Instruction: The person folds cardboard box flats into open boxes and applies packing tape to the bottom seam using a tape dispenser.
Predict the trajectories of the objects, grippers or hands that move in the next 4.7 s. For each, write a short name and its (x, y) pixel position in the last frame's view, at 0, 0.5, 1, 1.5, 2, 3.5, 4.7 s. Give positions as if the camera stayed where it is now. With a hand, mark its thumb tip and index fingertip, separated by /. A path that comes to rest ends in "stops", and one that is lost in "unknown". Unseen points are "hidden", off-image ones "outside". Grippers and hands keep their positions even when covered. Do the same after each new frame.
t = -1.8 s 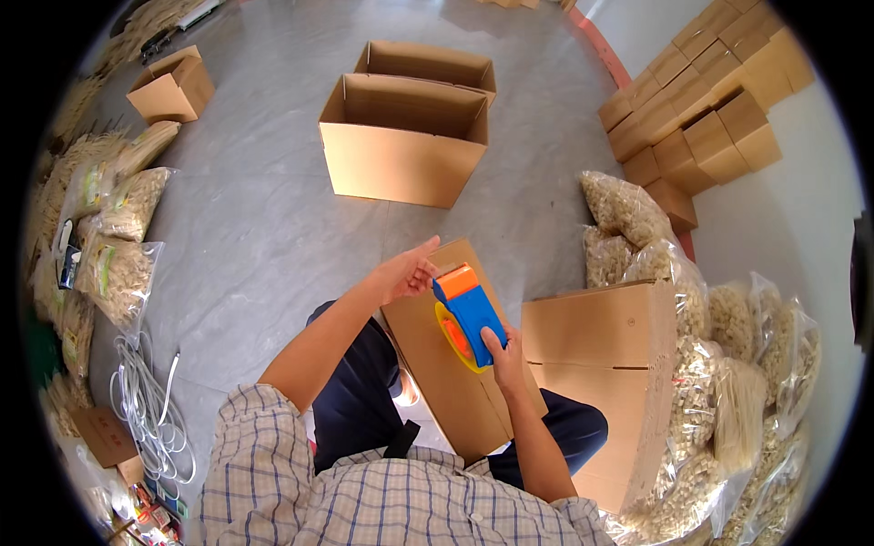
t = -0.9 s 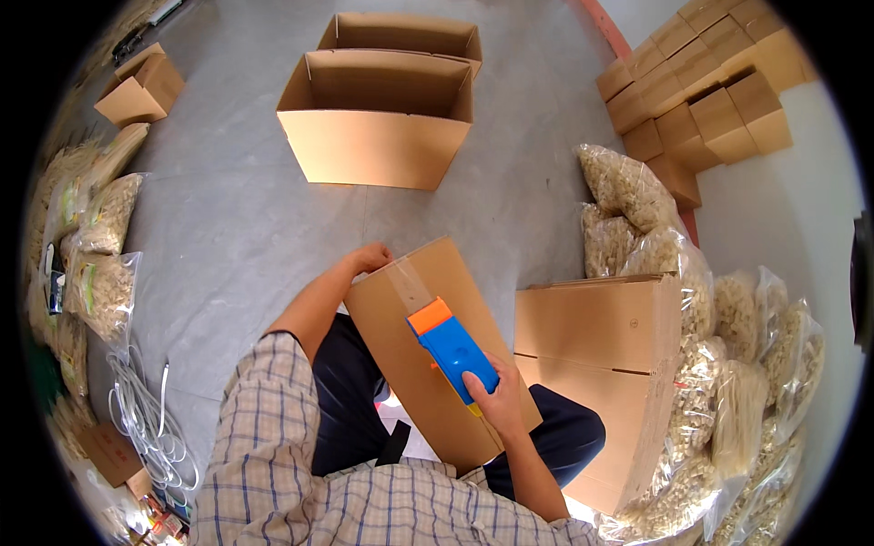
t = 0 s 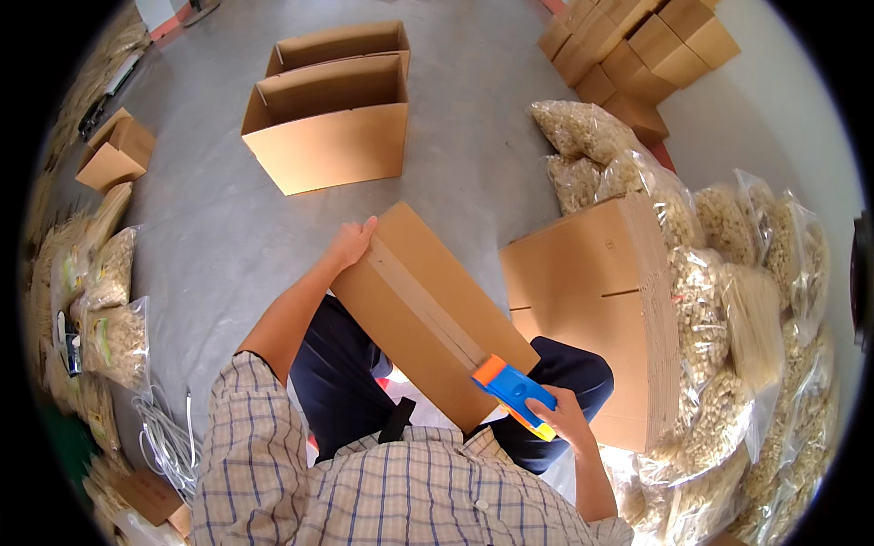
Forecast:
blue and orange tape dispenser: (515, 394) (453, 327) (462, 345) (477, 365) (444, 338) (537, 264) (648, 375)
brown cardboard box: (430, 317) (387, 254) (376, 253) (383, 250) hidden (318, 152) (336, 135)
left hand: (375, 218)/(366, 238) (402, 237)/(399, 207) (422, 262)/(431, 235) (379, 242)/(370, 197) unknown
right hand: (522, 401)/(523, 394) (466, 348)/(470, 337) (470, 359)/(474, 353) (490, 389)/(493, 374) (433, 348)/(452, 351) (524, 295)/(540, 270) (616, 378)/(643, 378)

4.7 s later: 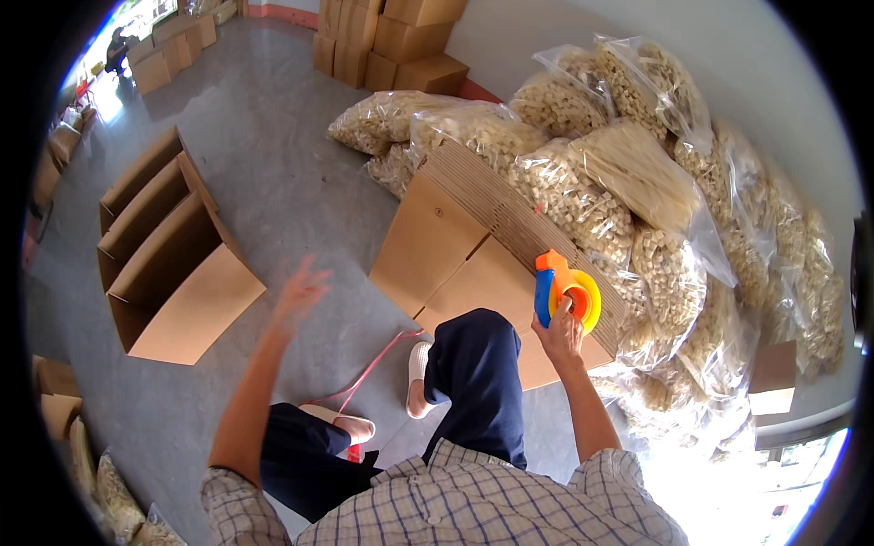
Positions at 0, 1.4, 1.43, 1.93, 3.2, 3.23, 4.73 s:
blue and orange tape dispenser: (564, 292) (513, 243) (491, 242) (358, 369) (479, 382) (466, 393) (384, 325)
brown cardboard box: (457, 280) (284, 336) (279, 340) (286, 391) (337, 357) (337, 357) (335, 381)
left hand: (321, 292)/(312, 256) (217, 332)/(212, 327) (217, 339)/(213, 334) (192, 345)/(173, 338) (213, 369)/(214, 329) (219, 370)/(216, 331) (265, 353)/(228, 341)
right hand: (536, 315)/(562, 298) (498, 299)/(512, 248) (476, 304)/(490, 252) (367, 419)/(375, 357) (475, 427)/(492, 380) (463, 434)/(480, 387) (396, 333)/(392, 321)

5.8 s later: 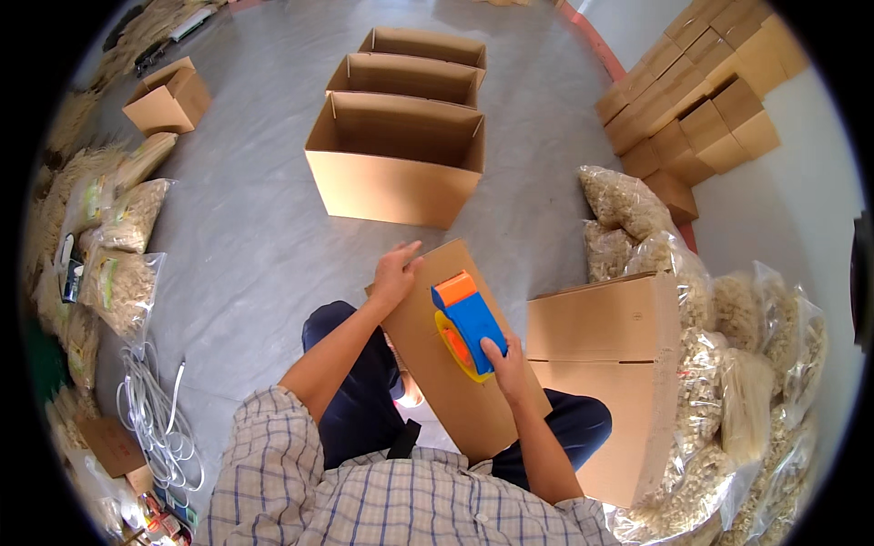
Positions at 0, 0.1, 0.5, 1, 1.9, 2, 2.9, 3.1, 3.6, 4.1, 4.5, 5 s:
blue and orange tape dispenser: (467, 324) (470, 326) (462, 322) (468, 346) (492, 386) (519, 428) (539, 426) (538, 438) (482, 400) (530, 367) (577, 279) (622, 369)
brown cardboard box: (451, 355) (452, 356) (452, 356) (444, 363) (441, 351) (447, 351) (413, 286) (413, 286) (407, 279) (426, 276) (398, 144) (355, 212)
left hand: (420, 256)/(420, 247) (427, 256)/(426, 257) (439, 270)/(436, 279) (395, 237)/(388, 239) (418, 247)/(399, 267) (422, 247)/(400, 267) (428, 261)/(409, 220) (429, 269)/(409, 221) (417, 237)/(395, 203) (372, 186)/(347, 163) (208, 231)/(188, 212) (338, 216)/(346, 243)
right hand: (484, 338)/(480, 329) (484, 343)/(481, 333) (473, 340)/(471, 328) (480, 368)/(483, 354) (505, 410)/(508, 391) (528, 441)/(529, 428) (544, 438)/(548, 430) (528, 434)/(539, 440) (493, 381)/(482, 391) (548, 348)/(536, 347) (557, 309)/(565, 295) (603, 386)/(613, 374)

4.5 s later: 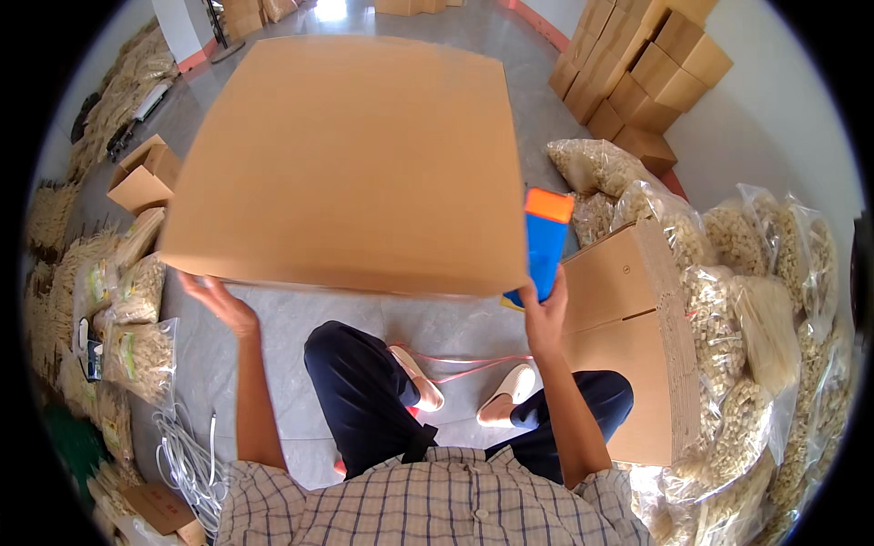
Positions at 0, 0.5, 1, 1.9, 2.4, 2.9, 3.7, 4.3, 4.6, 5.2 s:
blue and orange tape dispenser: (542, 246) (614, 322) (687, 393) (662, 410) (710, 427) (674, 326) (477, 370) (547, 348) (614, 379) (523, 386)
brown cardboard box: (352, 171) (342, 242) (345, 185) (335, 159) stops
brown cardboard box: hidden hidden (603, 328) (609, 334) (585, 336) (466, 270) (418, 311) (442, 301) (457, 321) (471, 320)
left hand: (206, 283)/(186, 272) (321, 249)/(336, 272) (328, 189)/(334, 194) (613, 343)/(644, 328) (587, 292)/(588, 284) (433, 221)/(440, 212) (360, 208)/(373, 216) (366, 222)/(359, 195) (361, 247)/(391, 219) (384, 344)/(406, 292)
right hand: (529, 279)/(536, 264) (598, 343)/(609, 330) (664, 403)/(687, 409) (629, 412)/(659, 414) (703, 434)/(708, 425) (646, 344)/(662, 332) (458, 414)/(497, 373) (519, 376)/(562, 363) (580, 403)/(613, 393) (488, 415)/(520, 395)

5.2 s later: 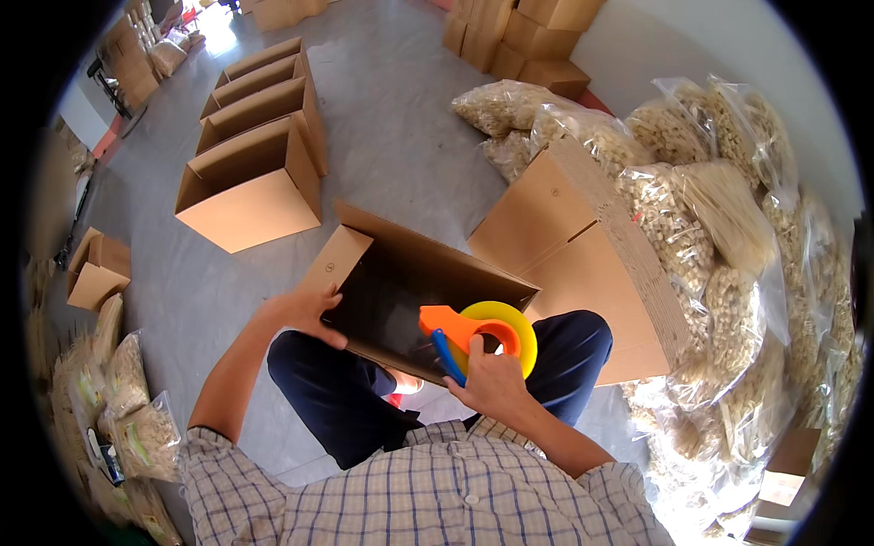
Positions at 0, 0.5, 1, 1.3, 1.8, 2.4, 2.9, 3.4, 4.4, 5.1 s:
blue and orange tape dispenser: (477, 341) (415, 308) (449, 222) (460, 218) (450, 301) (360, 256) (400, 294) (384, 293) (396, 309) (486, 359)
brown cardboard box: (410, 293) (387, 285) (382, 284) (375, 287) (391, 316) (382, 331) (358, 327) (376, 321) (385, 312) (386, 301)
left hand: (335, 344)/(342, 288) (324, 347)/(329, 329) (339, 319)/(334, 299) (351, 285)/(308, 243) (337, 259)/(334, 249) (337, 267)/(339, 259) (338, 258)/(345, 265) (331, 248)/(330, 254) (334, 257)/(346, 274) (341, 254)/(321, 234)
right hand: (451, 381)/(477, 350) (406, 351)/(434, 316) (439, 263)/(449, 232) (466, 233)/(462, 222) (457, 309)/(454, 304) (378, 273)/(376, 263) (418, 301)/(417, 286) (399, 301)/(400, 290) (412, 314)/(413, 309) (499, 360)/(502, 358)

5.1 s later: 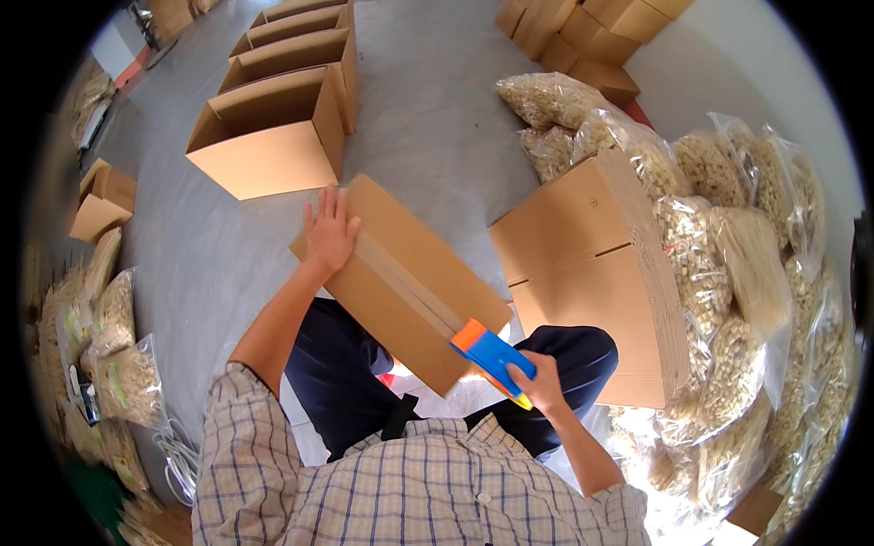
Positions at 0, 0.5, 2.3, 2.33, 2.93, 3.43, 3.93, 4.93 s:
blue and orange tape dispenser: (493, 360) (491, 345) (451, 220) (468, 228) (682, 335) (664, 338) (656, 349) (733, 305)
brown cardboard box: (403, 284) (359, 245) (238, 178) (239, 186) (284, 184) (286, 163) (308, 164) (308, 164)
brown cardboard box: hidden hidden hidden hidden (583, 265) (583, 265) (583, 265) (450, 229)
left hand: (360, 221)/(342, 195) (369, 237)/(343, 201) (171, 292)/(193, 273) (183, 290)/(212, 273) (264, 197)/(275, 212) (263, 172)/(271, 171) (513, 254)/(530, 234) (413, 186)/(423, 177)
right hand: (507, 366)/(509, 363) (500, 358)/(502, 353) (443, 255)/(454, 223) (459, 265)/(470, 231) (652, 350)/(680, 347) (636, 351)/(664, 347) (624, 356)/(653, 354) (705, 327)/(726, 307)

